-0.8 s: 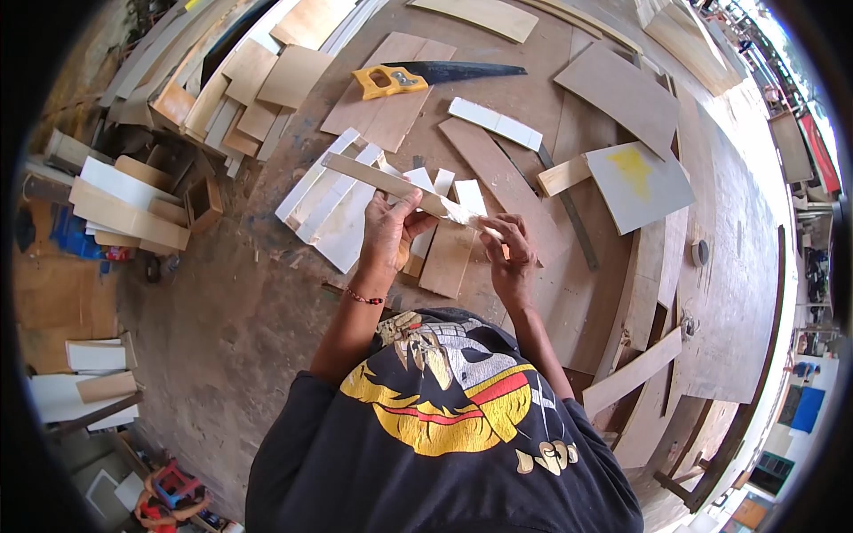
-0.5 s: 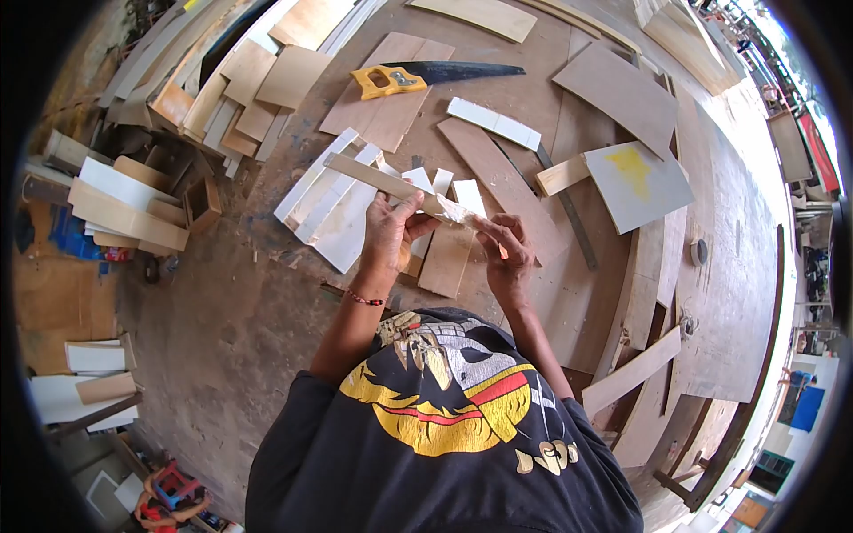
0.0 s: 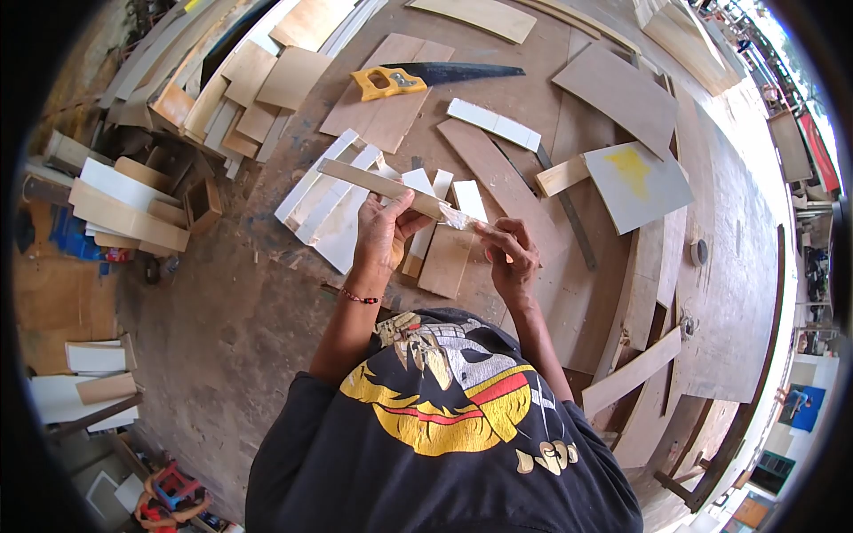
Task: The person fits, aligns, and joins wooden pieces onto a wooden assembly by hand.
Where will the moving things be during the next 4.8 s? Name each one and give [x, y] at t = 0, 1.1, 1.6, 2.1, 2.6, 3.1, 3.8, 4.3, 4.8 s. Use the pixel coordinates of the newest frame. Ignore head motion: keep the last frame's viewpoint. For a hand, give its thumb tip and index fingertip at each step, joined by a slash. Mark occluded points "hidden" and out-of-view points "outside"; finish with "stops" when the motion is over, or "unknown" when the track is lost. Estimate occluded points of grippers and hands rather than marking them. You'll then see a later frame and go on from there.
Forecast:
right hand: [486, 240]/[479, 224] [492, 237]/[483, 222] [493, 236]/[487, 221] [498, 231]/[495, 217] [485, 238]/[480, 223] [486, 240]/[479, 224] [482, 241]/[474, 226] [485, 231]/[479, 223] [488, 231]/[485, 217]

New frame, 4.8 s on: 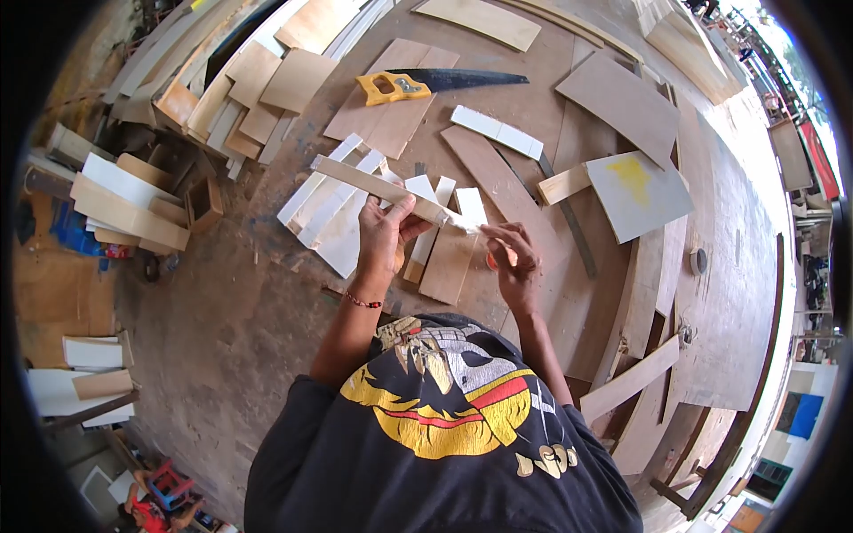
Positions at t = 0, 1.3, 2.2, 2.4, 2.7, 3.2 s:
long narrow plywood strip: [381, 188] [374, 180] [385, 181] [382, 185] [367, 182] [364, 181]
small wooden glue spreader stick: [472, 227] [457, 226] [458, 231] [463, 235] [476, 220] [451, 235]
right hand: [490, 240]/[486, 226] [485, 242]/[476, 229] [475, 236]/[464, 232] [479, 238]/[470, 236] [490, 235]/[485, 227] [475, 250]/[466, 236]

